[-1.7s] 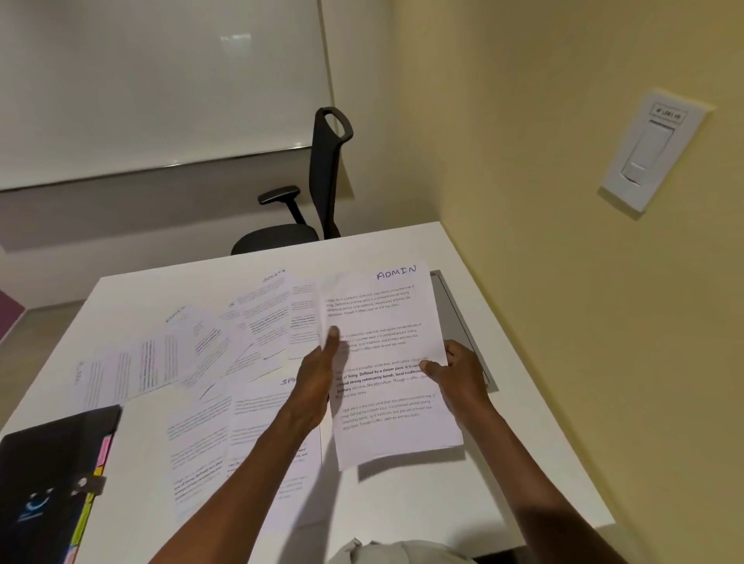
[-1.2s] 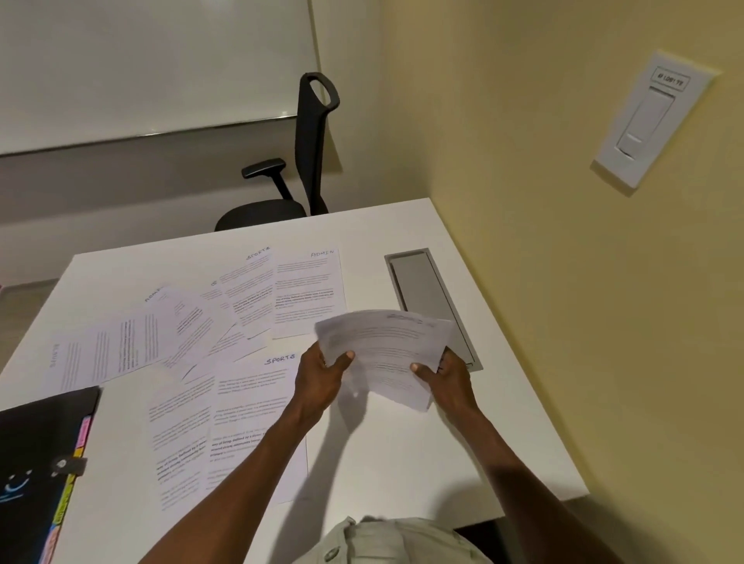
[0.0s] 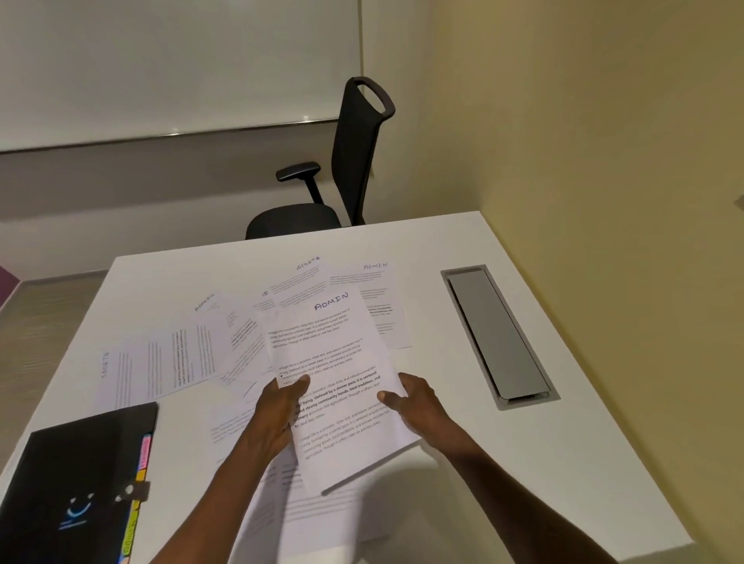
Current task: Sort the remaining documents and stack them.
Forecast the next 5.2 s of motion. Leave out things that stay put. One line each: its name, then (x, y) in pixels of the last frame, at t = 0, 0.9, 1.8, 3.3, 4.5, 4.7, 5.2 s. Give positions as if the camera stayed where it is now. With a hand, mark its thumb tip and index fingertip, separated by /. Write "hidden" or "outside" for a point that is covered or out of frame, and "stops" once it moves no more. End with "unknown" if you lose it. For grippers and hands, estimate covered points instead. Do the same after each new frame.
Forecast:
stack of ADMIN papers: (339, 390) (281, 328) (263, 347) (319, 387) (439, 368) (436, 370) (359, 364)
printed ADMIN sheet: (372, 302) (355, 300) (388, 304) (323, 376) hidden hidden hidden
left hand: (311, 382)/(313, 374) (258, 327)/(261, 318) (234, 346)/(238, 340) (279, 371)/(293, 365) (395, 374)/(400, 365) (390, 373)/(398, 366) (321, 378)/(329, 379)
right hand: (381, 393)/(380, 385) (378, 328)/(410, 330) (405, 358)/(412, 364) (342, 340)/(376, 341) (464, 389)/(470, 369) (462, 390)/(465, 374) (412, 384)/(407, 376)

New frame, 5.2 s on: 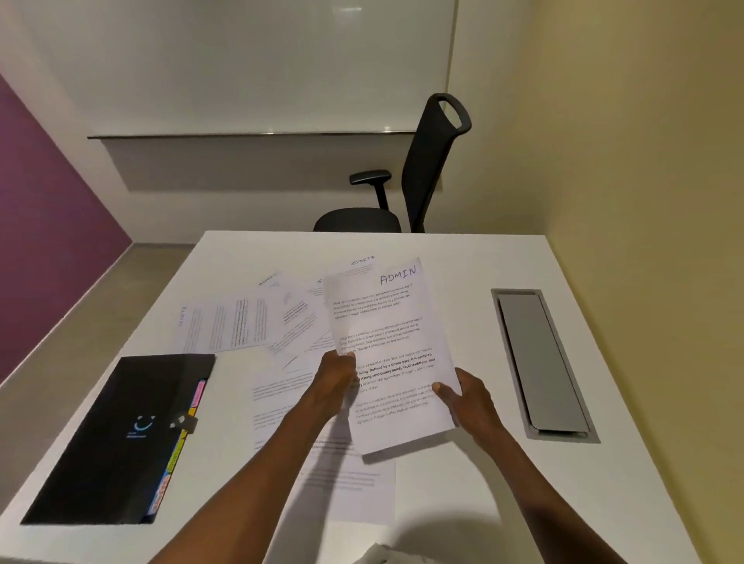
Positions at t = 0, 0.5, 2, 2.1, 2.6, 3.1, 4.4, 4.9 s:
stack of ADMIN papers: (389, 355) (302, 367) (202, 335) (201, 336) (202, 333) (225, 331) (409, 377) (456, 357)
printed ADMIN sheet: (294, 316) (294, 316) (285, 309) (285, 309) (280, 298) (285, 261) hidden hidden
left hand: (353, 360)/(360, 362) (279, 365)/(284, 358) (185, 336)/(191, 329) (185, 338)/(189, 330) (184, 332)/(188, 326) (207, 329)/(211, 321) (357, 330)/(375, 346) (413, 355)/(421, 342)
right hand: (438, 384)/(434, 376) (340, 386)/(339, 379) (293, 328)/(322, 302) (293, 328)/(321, 302) (296, 303)/(307, 297) (301, 271)/(316, 263) (442, 378)/(443, 365) (495, 373)/(506, 353)

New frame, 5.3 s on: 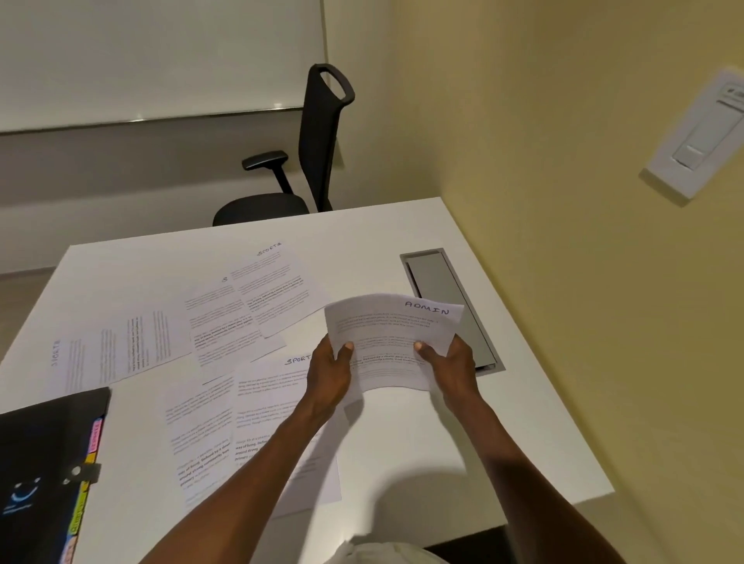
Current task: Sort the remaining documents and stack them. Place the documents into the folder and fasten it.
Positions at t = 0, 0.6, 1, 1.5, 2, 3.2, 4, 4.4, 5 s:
stack of ADMIN papers: (391, 343) (386, 344) (390, 319) (394, 348) (394, 352) (260, 382) (173, 439) (167, 451) (166, 431)
black expanding folder: (44, 479) (44, 479) (44, 479) (44, 479) (44, 479) (44, 479) (29, 501) (38, 499) (52, 503)
left hand: (348, 346)/(352, 334) (345, 332)/(354, 331) (354, 327)/(350, 314) (363, 357)/(355, 345) (361, 366)/(355, 353) (181, 375)/(201, 389) (29, 478)/(31, 502) (60, 470)/(72, 484) (109, 469)/(66, 470)
right hand: (417, 346)/(425, 330) (419, 344)/(422, 327) (423, 331)/(429, 316) (426, 356)/(431, 337) (421, 369)/(425, 354) (284, 374)/(291, 354) (195, 435)/(214, 408) (189, 450)/(205, 427) (186, 433)/(199, 410)

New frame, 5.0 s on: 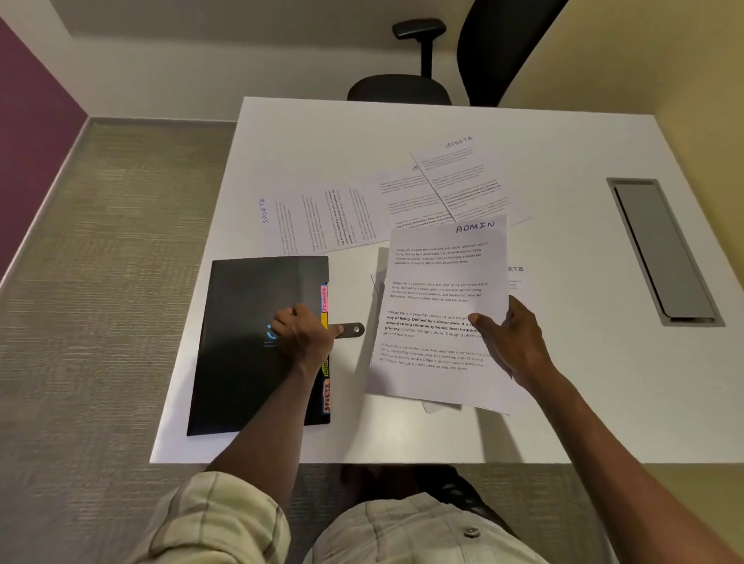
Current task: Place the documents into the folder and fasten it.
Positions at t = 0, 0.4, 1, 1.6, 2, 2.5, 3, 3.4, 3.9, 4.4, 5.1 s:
stack of ADMIN papers: (444, 312) (444, 291) (453, 280) (433, 258) (389, 253) (313, 316) (284, 320) (277, 320) (273, 324) (270, 322) hidden
black expanding folder: (260, 344) (258, 346) (255, 346) (266, 335) (274, 332) (273, 337) (267, 332) (274, 334) (273, 333) (271, 336) (262, 351)
left hand: (342, 331)/(304, 323) (332, 328)/(303, 313) (332, 327)/(313, 296) (292, 296)/(263, 259) (294, 299)/(261, 265) (275, 290)/(244, 262) (266, 288)/(225, 257) (263, 291)/(222, 256) (263, 290)/(223, 257) (262, 289)/(221, 256) (306, 321)/(290, 281)
right hand: (474, 318)/(480, 299) (472, 296)/(477, 277) (484, 283)/(487, 266) (459, 266)/(474, 255) (429, 257)/(437, 245) (344, 299)/(348, 289) (298, 304)/(311, 280) (284, 317)/(290, 316) (284, 332)/(287, 322) (288, 343)/(290, 338) (344, 327)/(348, 329)

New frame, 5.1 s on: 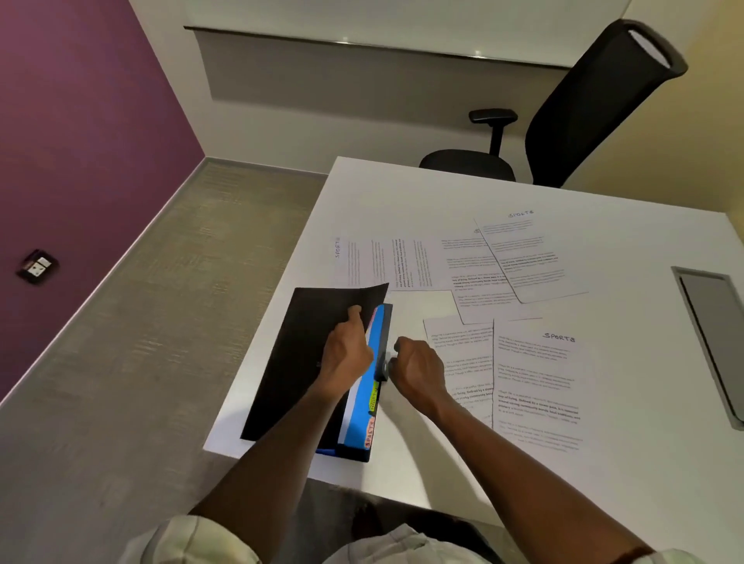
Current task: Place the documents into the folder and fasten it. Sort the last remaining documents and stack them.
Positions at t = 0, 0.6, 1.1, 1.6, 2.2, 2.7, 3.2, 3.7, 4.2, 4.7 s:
printed SPORTS sheet: (541, 393) (541, 393) (541, 393) (541, 393) (541, 393) (547, 401) (548, 395) (566, 348) (486, 331) (478, 339)
printed SPORTS sheet: (463, 366) (463, 366) (463, 366) (463, 366) (463, 366) (463, 366) (463, 366) (463, 366) (487, 406) (554, 397)
left hand: (364, 347)/(356, 310) (373, 354)/(366, 352) (365, 357)/(359, 353) (419, 339)/(410, 329) (500, 346)/(488, 341) (546, 381)/(510, 366) (542, 382)/(507, 367) (558, 331)/(545, 337) (470, 328)/(469, 323) (465, 335)/(462, 329)
right hand: (397, 358)/(401, 361) (424, 373)/(424, 371) (425, 379)/(424, 378) (470, 379)/(468, 380) (586, 392)/(586, 393) (595, 400)/(607, 401) (598, 396)/(602, 396) (613, 357)/(624, 359) (549, 410)/(536, 400) (618, 407)/(608, 411)

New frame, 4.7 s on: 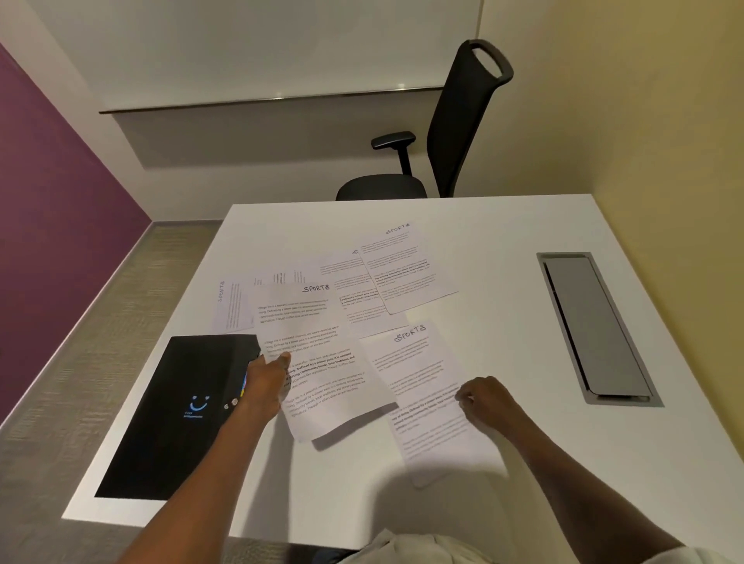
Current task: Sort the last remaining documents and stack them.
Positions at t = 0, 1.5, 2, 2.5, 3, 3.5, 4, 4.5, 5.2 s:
printed SPORTS sheet: (320, 358) (326, 316) (366, 309) hidden hidden hidden hidden hidden hidden
printed SPORTS sheet: (424, 401) (460, 336) (399, 311) (410, 318) (406, 318) (409, 335) (412, 346) (360, 341) (258, 342)
left hand: (291, 358)/(294, 352) (303, 311)/(315, 303) (345, 306)/(354, 298) (361, 275)/(385, 283) (382, 313)/(370, 300) (393, 329)/(381, 320) (382, 345)/(383, 342) (335, 336)/(340, 338) (228, 342)/(229, 340)
right hand: (467, 402)/(461, 407) (488, 332)/(496, 327) (435, 308)/(443, 305) (440, 312)/(440, 297) (435, 324)/(444, 309) (433, 345)/(439, 329) (431, 372)/(435, 354) (407, 358)/(411, 355) (288, 335)/(306, 342)

